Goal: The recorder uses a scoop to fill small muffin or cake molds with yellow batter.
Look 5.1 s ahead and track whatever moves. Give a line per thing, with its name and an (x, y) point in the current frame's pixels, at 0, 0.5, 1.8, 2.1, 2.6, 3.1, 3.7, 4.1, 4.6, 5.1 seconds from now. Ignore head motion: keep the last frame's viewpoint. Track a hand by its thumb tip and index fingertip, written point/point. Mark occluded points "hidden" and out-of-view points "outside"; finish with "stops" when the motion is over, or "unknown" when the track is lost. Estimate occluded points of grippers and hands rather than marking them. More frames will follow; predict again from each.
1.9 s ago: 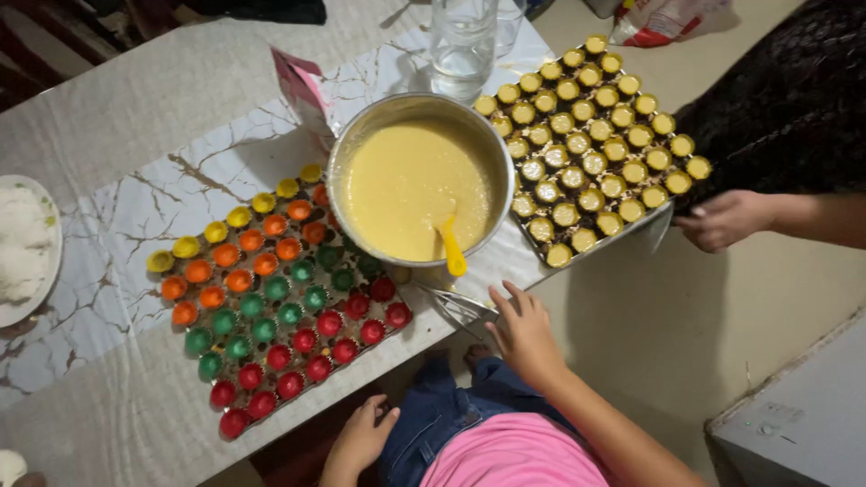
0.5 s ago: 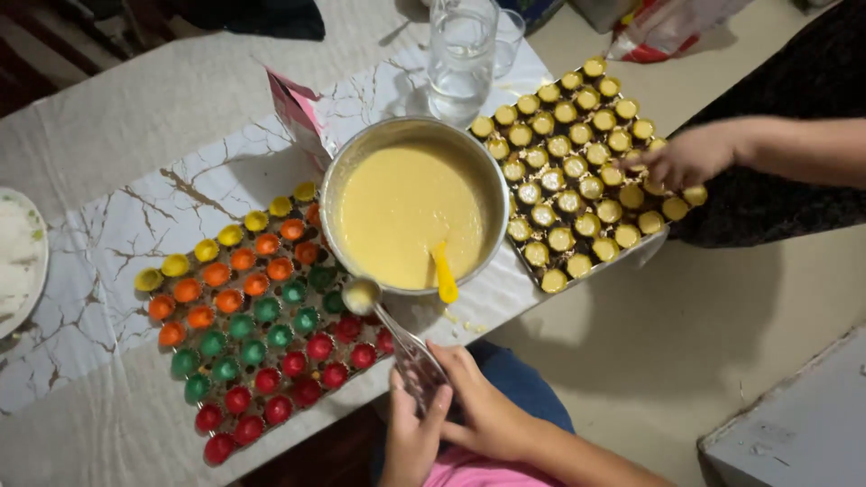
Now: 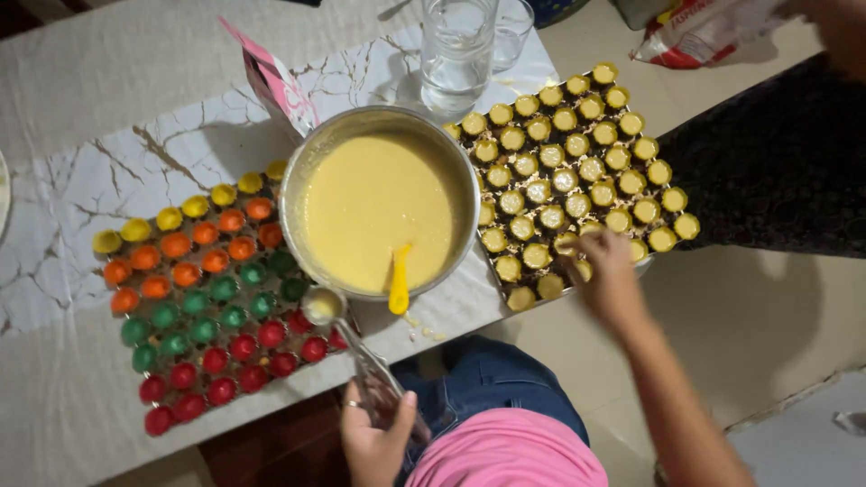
left hand: (409, 396)/(385, 378) (407, 397)/(387, 384) (419, 390)/(400, 381) (419, 391)/(399, 380) (422, 392)/(404, 381) (420, 396)/(401, 387) stops
right hand: (564, 262)/(566, 245) (554, 229)/(548, 224) (559, 232)/(549, 225) (573, 230)/(573, 222) (572, 240)/(572, 235) (566, 240)/(573, 237) (568, 235)/(572, 233) (570, 233)/(568, 224) (549, 244)/(555, 244) (553, 249)/(557, 246)

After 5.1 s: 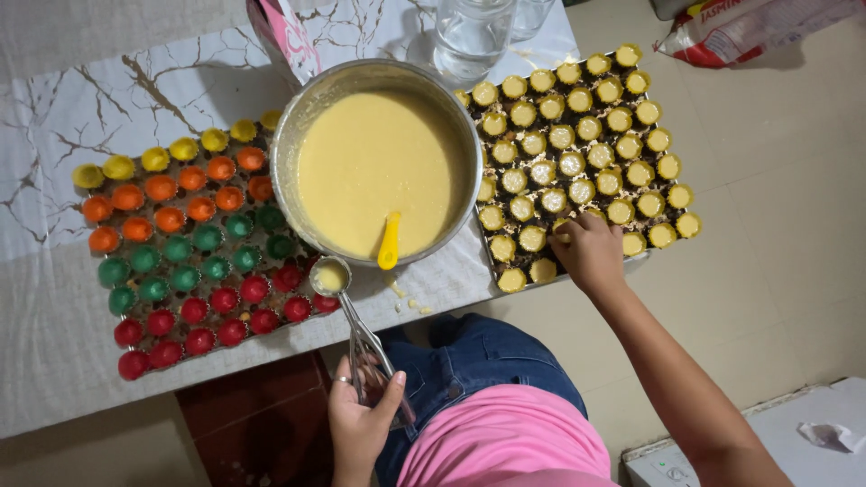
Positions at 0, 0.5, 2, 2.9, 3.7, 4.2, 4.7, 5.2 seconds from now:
metal batter scoop: (361, 335) (377, 353) (359, 363) (359, 309) (384, 318) stops
left hand: (400, 375)/(381, 362) (418, 390)/(396, 360) (364, 436)/(344, 410) (381, 318)/(341, 302) (406, 328)/(379, 319) (425, 303)/(428, 293) (445, 297)/(450, 286) (452, 289)/(454, 278)
right hand: (555, 241)/(560, 238) (651, 285)/(661, 277) (609, 260)/(613, 251) (618, 310)/(636, 297) (693, 196)/(705, 181) (698, 202)/(705, 193) (608, 148)/(607, 144) (607, 149)/(606, 148)

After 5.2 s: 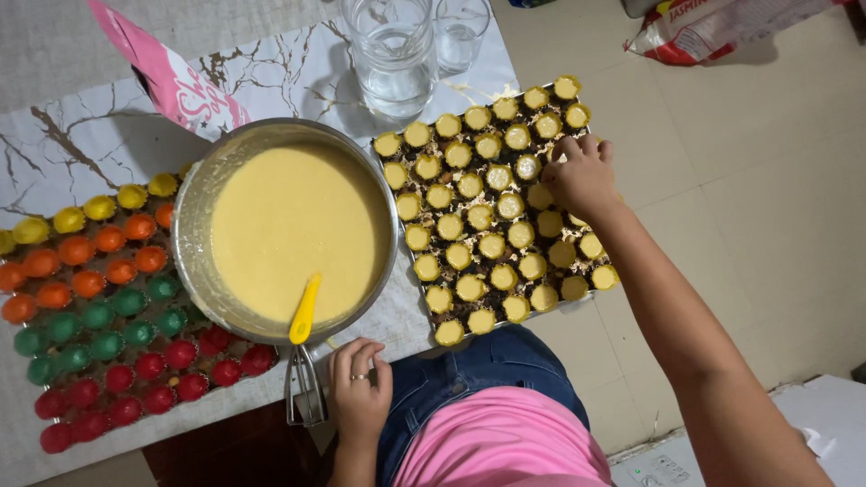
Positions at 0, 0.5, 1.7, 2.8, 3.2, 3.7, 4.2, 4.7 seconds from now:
left hand: (376, 355)/(376, 344) (380, 355)/(380, 343) (387, 353)/(387, 341) (397, 352)/(397, 338) (400, 348)/(399, 336) stops
right hand: (550, 184)/(548, 182) (548, 183)/(543, 178) (644, 206)/(645, 191) (580, 233)/(587, 226) (580, 234)/(587, 229) (589, 236)/(604, 216) (597, 220)/(601, 216) (601, 218)/(608, 216)

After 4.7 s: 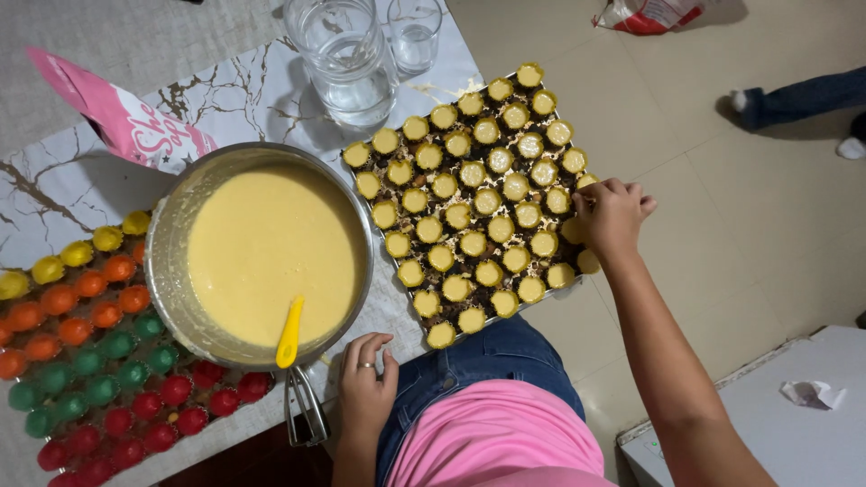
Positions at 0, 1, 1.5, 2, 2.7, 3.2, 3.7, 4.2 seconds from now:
left hand: (387, 351)/(386, 337) (386, 349)/(385, 333) (390, 344)/(390, 330) (389, 345)/(390, 333) (421, 343)/(413, 330) (419, 326)/(413, 325) (416, 323)/(411, 323) (414, 320)/(410, 324)
right hand: (576, 198)/(583, 195) (596, 199)/(600, 191) (623, 254)/(622, 242) (634, 252)/(635, 240) (628, 255)/(632, 247) (640, 250)/(643, 247) (630, 245)/(652, 228) (612, 245)/(629, 227)

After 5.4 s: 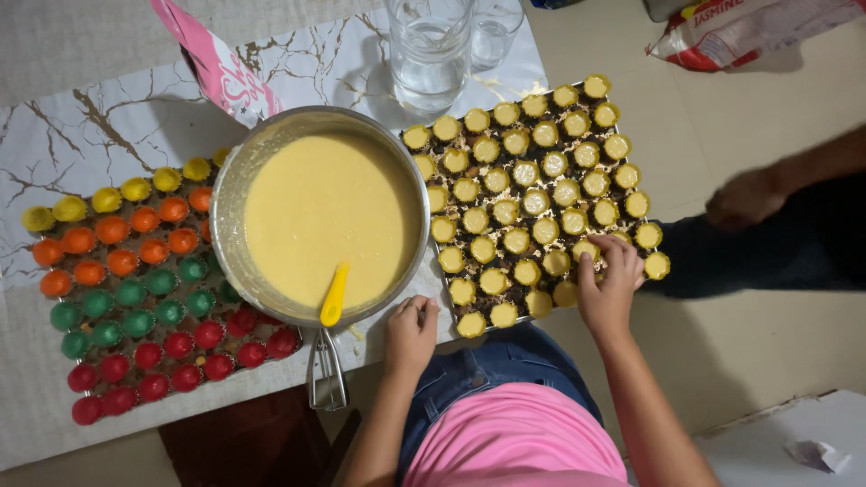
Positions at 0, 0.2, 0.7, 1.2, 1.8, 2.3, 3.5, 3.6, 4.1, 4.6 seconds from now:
left hand: (433, 300)/(431, 308) (432, 310)/(429, 316) (428, 312)/(430, 319) (431, 303)/(431, 299) (421, 296)/(428, 300) (427, 289)/(429, 311) (416, 289)/(433, 296) (418, 291)/(432, 296) (415, 285)/(429, 294) (409, 277)/(423, 278)
right hand: (583, 256)/(591, 239) (580, 246)/(588, 230) (572, 222)/(581, 204) (702, 243)/(698, 242) (715, 241)/(658, 247) (725, 242)/(661, 245) (732, 232)/(664, 243) (730, 231)/(664, 242) (720, 216)/(656, 224) (713, 178)/(632, 193)

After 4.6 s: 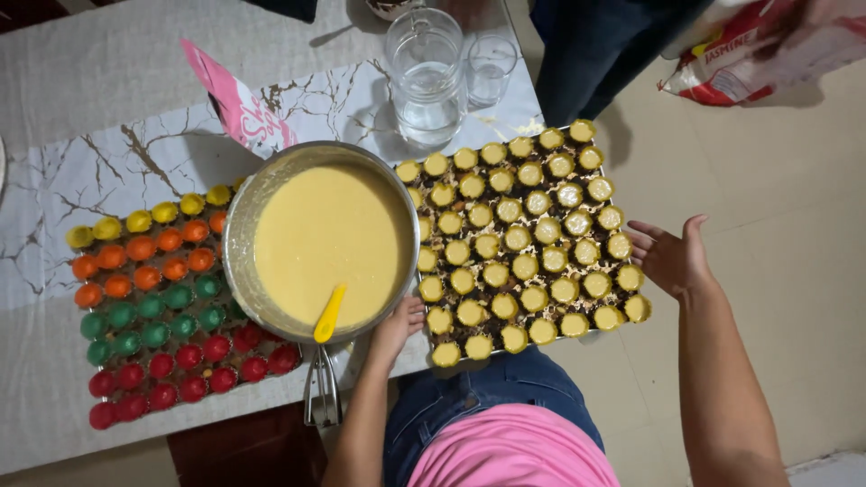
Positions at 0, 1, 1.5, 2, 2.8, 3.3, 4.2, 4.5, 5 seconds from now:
metal batter scoop: (321, 377) (321, 377) (321, 377) (321, 377) (298, 381) (282, 388) (314, 261) (303, 277) (361, 279)
left hand: (407, 296)/(421, 298) (407, 298)/(421, 302) (422, 351)/(421, 343) (391, 382)/(394, 374) (324, 425)/(285, 393) (305, 466)/(254, 410) (315, 344)/(308, 329) (334, 351)/(323, 316) (240, 405)/(242, 385)
right hand: (706, 210)/(629, 222) (707, 224)/(635, 230) (712, 281)/(698, 269) (622, 304)/(626, 282) (405, 377)/(401, 354) (312, 428)/(295, 405) (316, 268)/(352, 265) (300, 271)/(344, 276) (399, 275)/(392, 308)

